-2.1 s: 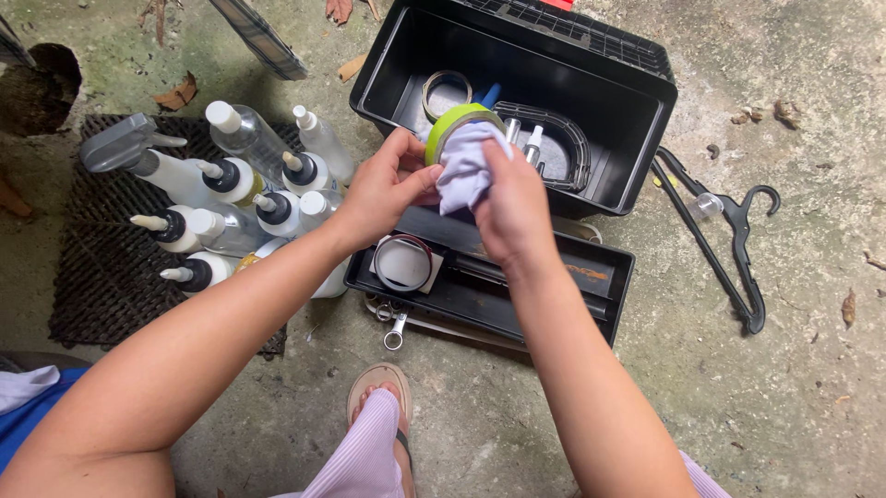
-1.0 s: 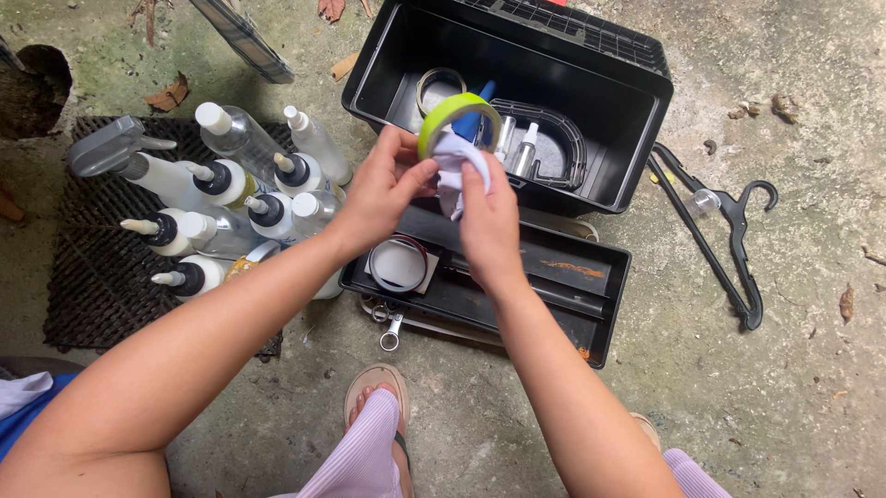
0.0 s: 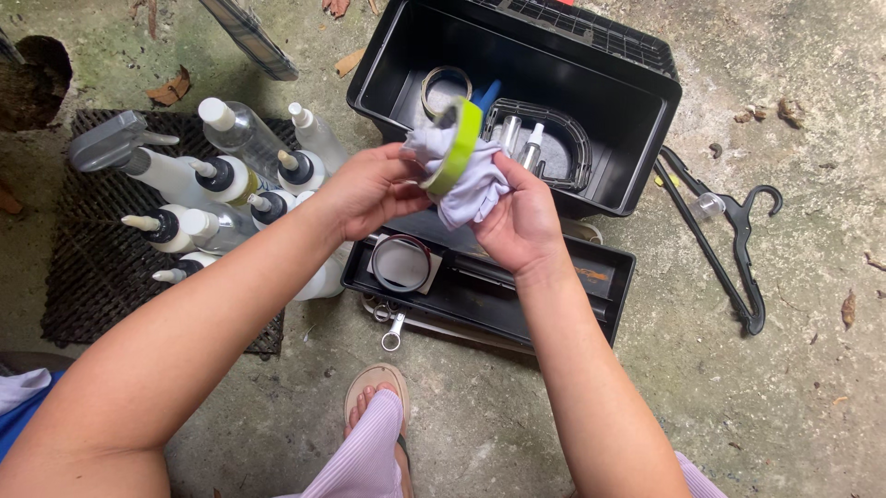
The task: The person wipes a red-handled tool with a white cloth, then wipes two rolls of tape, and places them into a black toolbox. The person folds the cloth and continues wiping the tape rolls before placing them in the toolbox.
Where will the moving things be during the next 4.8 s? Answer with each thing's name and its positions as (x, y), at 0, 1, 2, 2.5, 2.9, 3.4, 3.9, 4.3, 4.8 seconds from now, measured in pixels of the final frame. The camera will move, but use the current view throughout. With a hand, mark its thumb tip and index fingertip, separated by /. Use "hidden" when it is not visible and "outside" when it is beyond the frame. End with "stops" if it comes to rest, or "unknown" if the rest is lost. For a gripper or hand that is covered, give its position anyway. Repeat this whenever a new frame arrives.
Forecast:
white cloth: (468, 177) (461, 170) (481, 145) (465, 180) (480, 173) (540, 118) (453, 186) (479, 181) (474, 170)
lime-green tape roll: (454, 147) (455, 143) (450, 140) (461, 167) (468, 157) (445, 161) (447, 166) (459, 163) (454, 159)
left hand: (422, 159)/(435, 153) (434, 162)/(430, 125) (436, 158)/(424, 133) (445, 184)/(437, 155) (449, 181)/(442, 152) (422, 170)/(412, 149) (427, 184)/(419, 158) (450, 201)/(441, 159) (447, 165)/(439, 172)
right hand: (505, 153)/(469, 147) (469, 168)/(461, 164) (466, 190)/(460, 154) (474, 166)/(462, 161) (513, 158)/(486, 147) (559, 120)/(552, 106) (447, 195)/(452, 189) (506, 161)/(481, 155) (475, 164)/(465, 159)

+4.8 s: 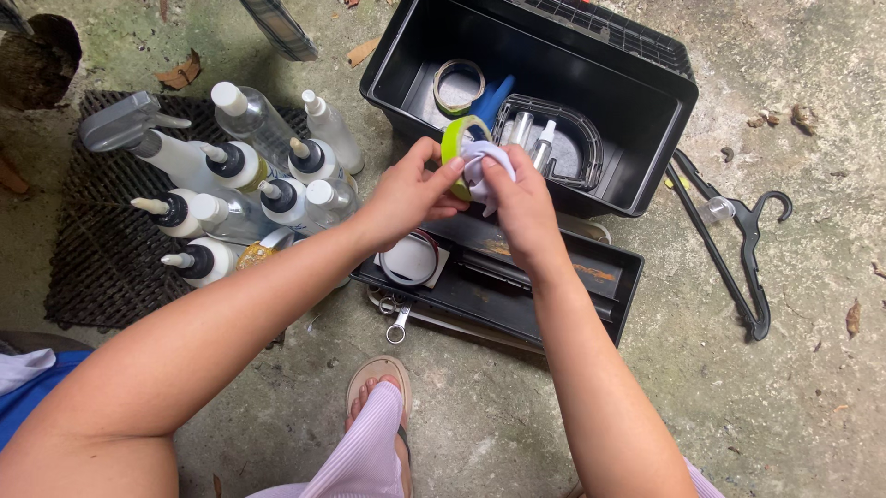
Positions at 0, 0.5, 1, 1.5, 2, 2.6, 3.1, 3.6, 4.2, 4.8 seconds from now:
white cloth: (486, 166) (500, 170) (488, 173) (615, 124) (476, 114) (527, 154) (484, 96) (500, 99) (505, 125) (534, 133)
lime-green tape roll: (467, 155) (486, 157) (476, 148) (436, 123) (447, 124) (461, 126) (441, 121) (446, 121) (421, 90) (455, 114)
left hand: (459, 160)/(451, 167) (472, 202)/(449, 178) (455, 180)/(438, 161) (413, 134)/(406, 129) (444, 175)/(446, 154) (428, 138)/(422, 126) (431, 130)/(429, 122) (419, 130)/(417, 126) (384, 98)/(392, 99) (412, 120)/(426, 110)
right hand: (488, 160)/(478, 155) (532, 153)/(513, 140) (525, 157)/(498, 143) (657, 130)/(641, 110) (463, 181)/(437, 136) (555, 165)/(556, 117) (498, 175)/(468, 142) (516, 141)/(530, 94) (521, 185)/(490, 142) (565, 128)/(550, 116)

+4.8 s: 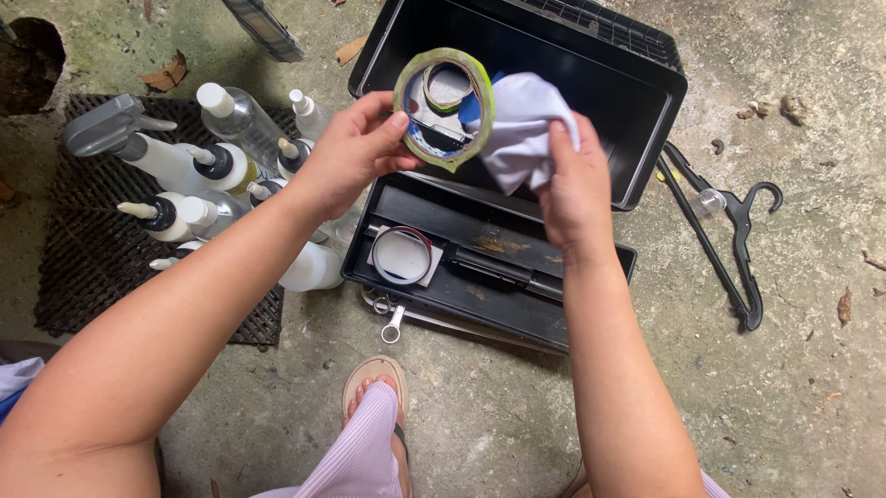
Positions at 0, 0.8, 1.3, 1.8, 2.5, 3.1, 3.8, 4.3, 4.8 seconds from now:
white cloth: (526, 127) (557, 142) (561, 136) (595, 129) (602, 156) (592, 160) (605, 155) (564, 115) (505, 127)
lime-green tape roll: (443, 108) (417, 233) (423, 288) stops
lime-green tape roll: (448, 86) (448, 86) (448, 86) (448, 86) (448, 86) (453, 95) (504, 71) (541, 159) (564, 168)
left hand: (402, 115)/(416, 105) (402, 212)/(409, 197) (422, 171)/(429, 151) (455, 106)/(454, 69) (440, 171)/(430, 158) (424, 139)/(430, 108) (460, 110)/(453, 85) (464, 163)/(454, 147) (464, 163)/(461, 145)
right hand: (557, 122)/(541, 109) (603, 131)/(576, 116) (609, 129)/(584, 114) (638, 131)/(630, 112) (626, 163)/(632, 152) (619, 162)/(622, 153) (635, 162)/(631, 146) (563, 159)/(574, 126) (528, 170)/(525, 122)

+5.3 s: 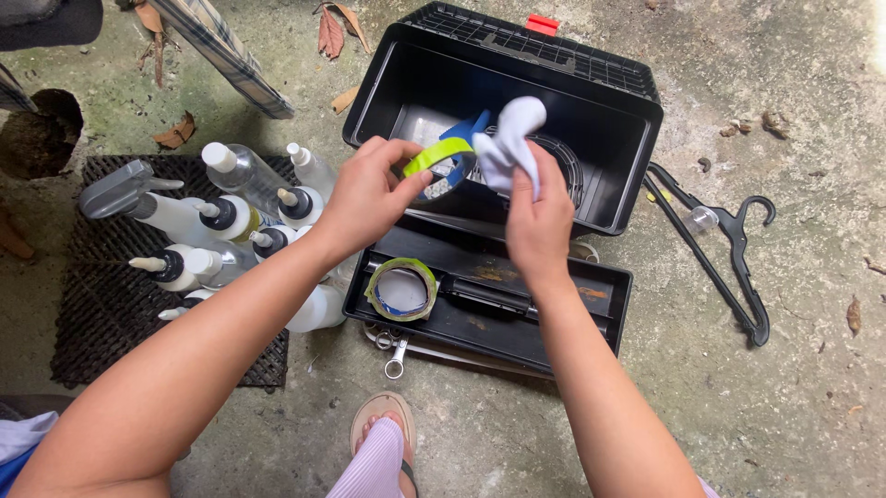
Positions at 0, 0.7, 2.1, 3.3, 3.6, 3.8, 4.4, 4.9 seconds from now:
white cloth: (509, 144) (435, 171) (448, 174) (479, 181) (481, 176) (478, 190) (456, 159) (455, 185)
lime-green tape roll: (442, 172) (443, 221) hidden (448, 155) (459, 141) (414, 78) (443, 195) (444, 204)
left hand: (427, 177)/(420, 160) (426, 200)/(433, 180) (431, 191)/(436, 183) (442, 175)/(445, 158) (434, 167)/(435, 153) (386, 125)/(387, 111) (438, 183)/(446, 176) (446, 197)/(447, 191)
right hand: (521, 169)/(524, 146) (471, 218)/(434, 172) (430, 229)/(429, 166) (494, 181)/(483, 135) (495, 160)/(502, 131) (500, 174)/(500, 155) (451, 206)/(441, 155) (461, 203)/(453, 168)

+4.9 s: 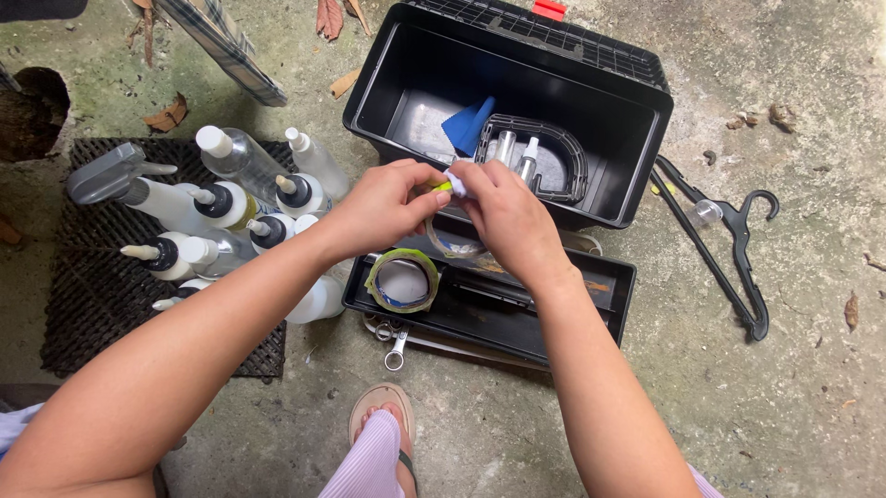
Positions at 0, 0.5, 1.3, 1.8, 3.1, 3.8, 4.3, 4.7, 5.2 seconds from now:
white cloth: (457, 184) (490, 156) (451, 189) (483, 170) (524, 163) (457, 199) (480, 176) (489, 189) (518, 173)
lime-green tape roll: (453, 221) (465, 183) (449, 223) (454, 188) (427, 172) (451, 230) (458, 202) (455, 179) (422, 149)
left hand: (448, 197)/(448, 190) (443, 173)/(447, 162) (446, 211)/(433, 199) (437, 178)/(426, 177) (408, 177)/(400, 176) (445, 219)/(436, 211) (446, 195)/(438, 190) (432, 179)/(428, 178) (398, 157)/(394, 154)
right hand: (463, 203)/(454, 167) (484, 160)/(493, 135) (455, 209)/(451, 175) (474, 170)/(488, 148) (559, 146)/(537, 135) (449, 218)/(439, 179) (467, 185)/(477, 157) (480, 163)/(487, 157) (549, 142)/(527, 131)

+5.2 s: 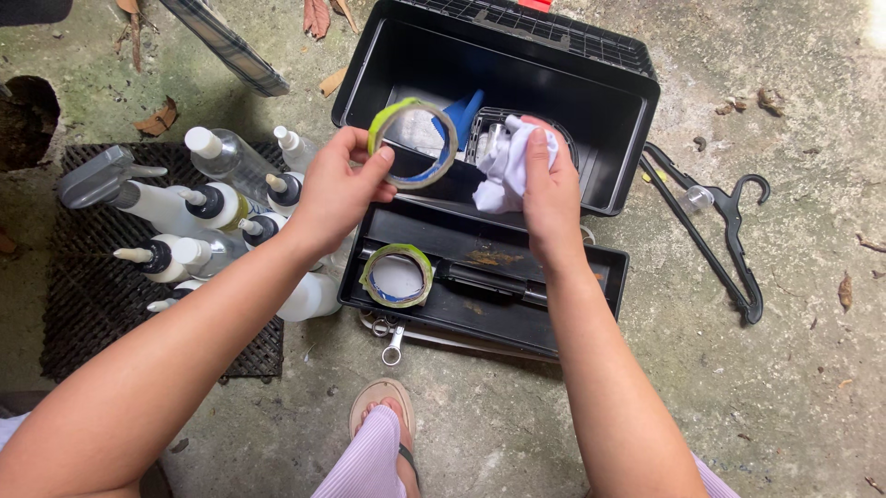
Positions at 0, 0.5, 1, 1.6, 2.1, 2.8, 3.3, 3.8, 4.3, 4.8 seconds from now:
white cloth: (509, 163) (430, 187) (446, 199) (460, 177) (484, 166) (429, 178) (465, 165) (479, 167) (452, 179) (509, 171)
lime-green tape roll: (413, 142) (423, 212) (430, 217) (449, 206) (450, 169) (424, 200) (443, 192) (447, 188) (443, 208) (412, 135)
left hand: (388, 151)/(385, 148) (423, 208)/(430, 198) (427, 208)/(430, 185) (438, 192)/(437, 185) (419, 170)/(418, 166) (421, 200)/(427, 179) (430, 186)/(431, 172) (429, 211)/(421, 190) (439, 208)/(417, 197) (392, 148)/(380, 145)
right hand: (539, 131)/(518, 121) (418, 229)/(415, 158) (428, 228)/(426, 154) (456, 193)/(455, 159) (472, 158)/(483, 139) (417, 214)/(420, 149) (460, 183)/(466, 146) (467, 176)/(478, 144) (456, 200)/(450, 162) (515, 144)/(514, 142)

